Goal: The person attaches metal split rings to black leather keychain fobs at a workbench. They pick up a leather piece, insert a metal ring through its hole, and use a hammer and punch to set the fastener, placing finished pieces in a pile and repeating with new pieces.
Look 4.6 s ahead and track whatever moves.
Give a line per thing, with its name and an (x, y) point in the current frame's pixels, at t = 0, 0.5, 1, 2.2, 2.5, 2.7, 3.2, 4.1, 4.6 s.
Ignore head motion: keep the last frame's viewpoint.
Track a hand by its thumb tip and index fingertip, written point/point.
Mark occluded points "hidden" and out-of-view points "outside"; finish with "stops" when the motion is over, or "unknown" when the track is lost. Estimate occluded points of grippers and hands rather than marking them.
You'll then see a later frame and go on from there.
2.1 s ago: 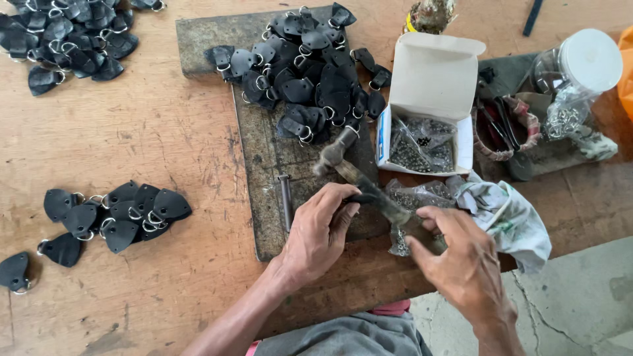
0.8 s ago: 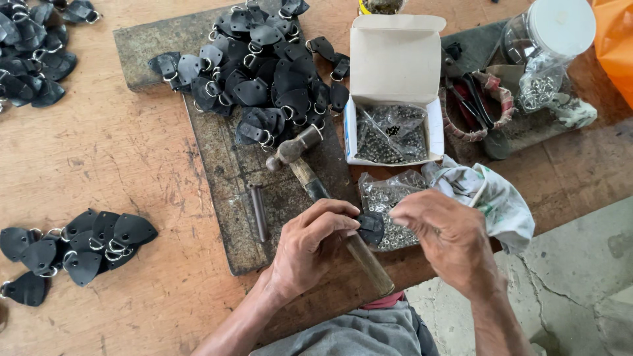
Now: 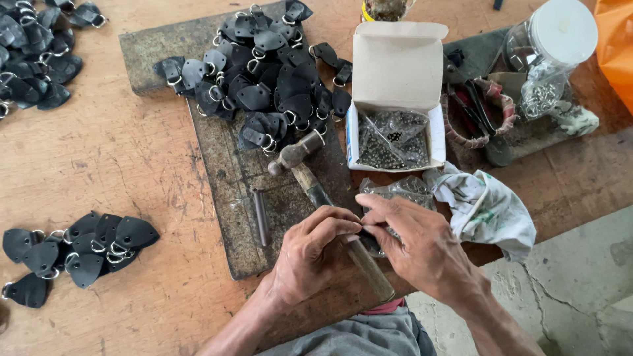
steel rod punch: (261, 218) (261, 218) (261, 218) (261, 218) (261, 218) (261, 218) (262, 209) (227, 236) (258, 245)
black leather fob with metal ring: (367, 237) (377, 181) (367, 176) (359, 164) (363, 180) (367, 188) (322, 225) (260, 262) (263, 270)
left hand: (338, 243)/(356, 227) (365, 194)/(362, 184) (360, 198)/(356, 189) (357, 187)/(361, 181) (358, 197)/(356, 184) (362, 206)/(354, 193) (273, 220)/(253, 195) (246, 247)/(239, 229) (271, 257)/(272, 242)
right hand: (369, 235)/(362, 196) (415, 172)/(412, 160) (396, 147)/(395, 139) (366, 183)/(372, 165) (384, 192)/(387, 175) (379, 207)/(380, 184) (342, 226)/(335, 206) (290, 273)/(275, 213) (293, 280)/(280, 212)

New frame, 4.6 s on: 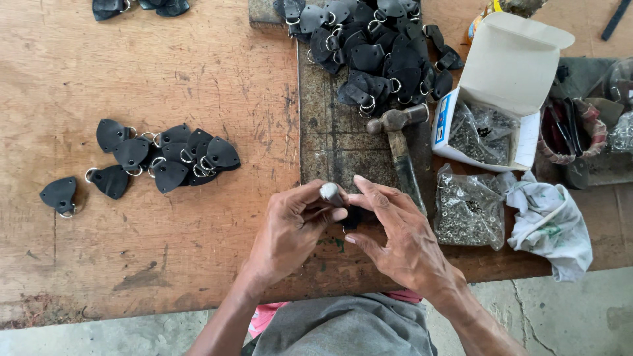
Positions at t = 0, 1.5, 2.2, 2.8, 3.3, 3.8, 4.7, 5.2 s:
ball-peen hammer with wooden handle: (408, 180) (436, 189) (525, 286) (448, 189) (439, 188) stops
steel rod punch: (336, 197) (360, 214) (369, 214) (332, 182) (346, 167) (354, 183) stops
black leather fob with metal ring: (351, 217) (348, 228) (348, 228) (348, 228) (360, 230) (372, 223) (220, 124) (220, 124)
left hand: (343, 213)/(347, 198) (343, 232)/(358, 206) (352, 224)/(360, 206) (341, 196)/(335, 187) (349, 178)/(337, 172) (357, 213)/(353, 188) (241, 166)/(227, 138) (368, 106)/(353, 77)
right hand: (348, 242)/(361, 173) (409, 150)/(417, 153) (574, 269)/(586, 235) (407, 169)/(414, 135) (370, 233)/(370, 228) (390, 226)/(386, 225) (362, 207)/(362, 198) (360, 206)/(358, 198)

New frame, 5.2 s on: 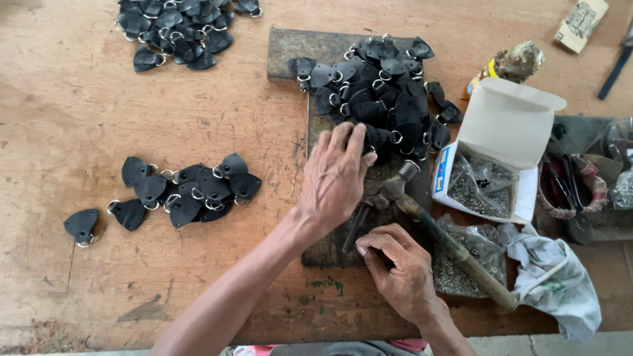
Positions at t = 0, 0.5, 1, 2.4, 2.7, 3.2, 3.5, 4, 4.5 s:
black leather fob with metal ring: (364, 138) (366, 177) (440, 255) (436, 263) (433, 269) (434, 274) (435, 275) (430, 244) (421, 229)
left hand: (371, 154)/(358, 127) (384, 175)/(366, 167) (442, 251)/(440, 231) (407, 258)/(427, 253) (401, 272)/(429, 263) (403, 279)/(431, 268) (404, 275)/(435, 264) (420, 247)/(419, 234) (417, 238)/(413, 233)
right hand: (361, 248)/(360, 240) (401, 256)/(397, 245) (470, 262)/(468, 247) (471, 256)/(471, 251) (440, 263)/(443, 259) (432, 264)/(433, 261) (435, 260)/(434, 259) (494, 203)/(491, 195) (476, 194)/(474, 188)

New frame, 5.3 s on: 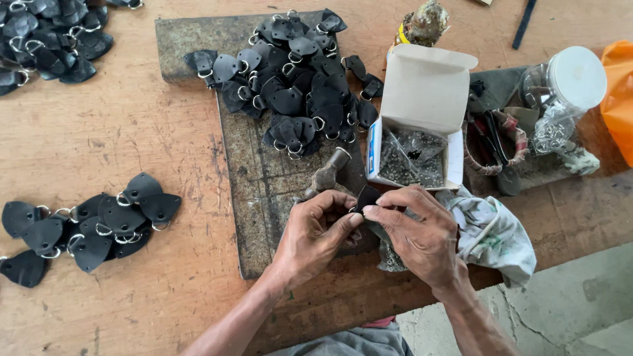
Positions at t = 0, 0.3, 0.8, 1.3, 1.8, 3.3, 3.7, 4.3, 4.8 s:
ball-peen hammer with wooden handle: (374, 220) (374, 220) (374, 220) (374, 220) (374, 220) (374, 216) (414, 251) (412, 282) (374, 213)
steel rod punch: (296, 205) (296, 205) (296, 205) (281, 215) (226, 228) (305, 262) (312, 264) (307, 267) (281, 231)
black leather fob with metal ring: (368, 199) (368, 205) (380, 227) (334, 252) (300, 263) stops
left hand: (359, 218)/(358, 210) (362, 221)/(358, 210) (369, 239)/(365, 228) (285, 222)/(275, 212) (241, 231)/(239, 217) (307, 267)/(307, 253) (304, 270)/(309, 254) (304, 265)/(310, 248) (292, 238)/(284, 236)
right hand: (377, 217)/(368, 210) (371, 217)/(372, 207) (387, 239)/(393, 221) (341, 252)/(333, 236) (311, 274)/(311, 220) (356, 216)/(372, 189) (403, 253)/(401, 255) (402, 294)/(417, 278) (363, 219)/(371, 187)

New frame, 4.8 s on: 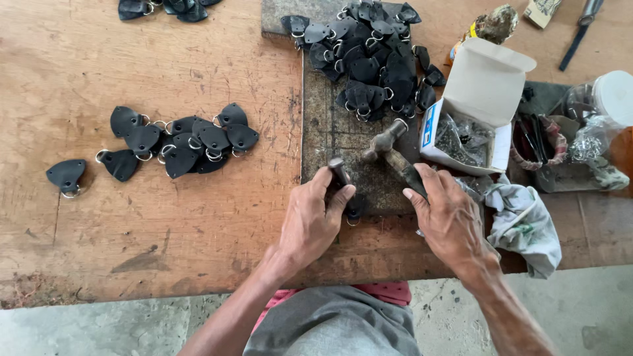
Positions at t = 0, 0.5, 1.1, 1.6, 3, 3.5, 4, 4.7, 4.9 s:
black leather fob with metal ring: (354, 206) (366, 220) (371, 211) (233, 152) (236, 157) stops
black leather fob with metal ring: hidden hidden hidden hidden (419, 196) (404, 182) (413, 186) stops
left hand: (349, 188)/(339, 187) (354, 176)/(342, 167) (351, 227)/(371, 203) (236, 165)/(237, 131) (412, 205)/(417, 193) (401, 194)/(398, 190) (404, 194)/(403, 184) (411, 198)/(410, 195) (412, 198)/(409, 193)
right hand: (406, 192)/(417, 165) (371, 227)/(371, 224) (372, 223)/(379, 212) (363, 215)/(367, 210) (447, 220)/(447, 210) (452, 207)/(455, 206) (459, 209)/(457, 203) (415, 191)/(417, 186) (415, 191)/(420, 189)

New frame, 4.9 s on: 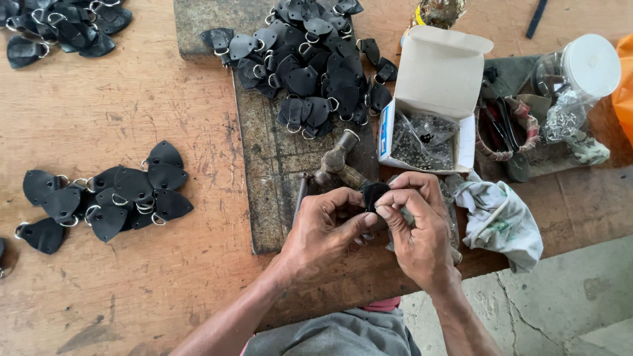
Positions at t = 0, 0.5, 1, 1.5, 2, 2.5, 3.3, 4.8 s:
steel rod punch: (300, 198) (300, 198) (300, 198) (300, 198) (300, 198) (300, 198) (300, 198) (280, 190)
black leather fob with metal ring: (375, 196) (390, 229) (373, 236) (356, 230) (360, 209) (362, 197) (372, 185) (312, 223)
left hand: (374, 216)/(371, 208) (371, 221)/(383, 225) (369, 246)/(362, 236) (373, 242)/(351, 239) (374, 227)/(356, 213) (371, 226)/(362, 206) (361, 203)/(365, 200) (288, 194)/(273, 187)
right hand: (377, 206)/(383, 203) (391, 232)/(405, 214) (435, 163)/(433, 155) (422, 146)/(422, 143) (392, 203)/(388, 201) (373, 213)/(368, 205) (372, 206)/(374, 194) (324, 234)/(318, 205)

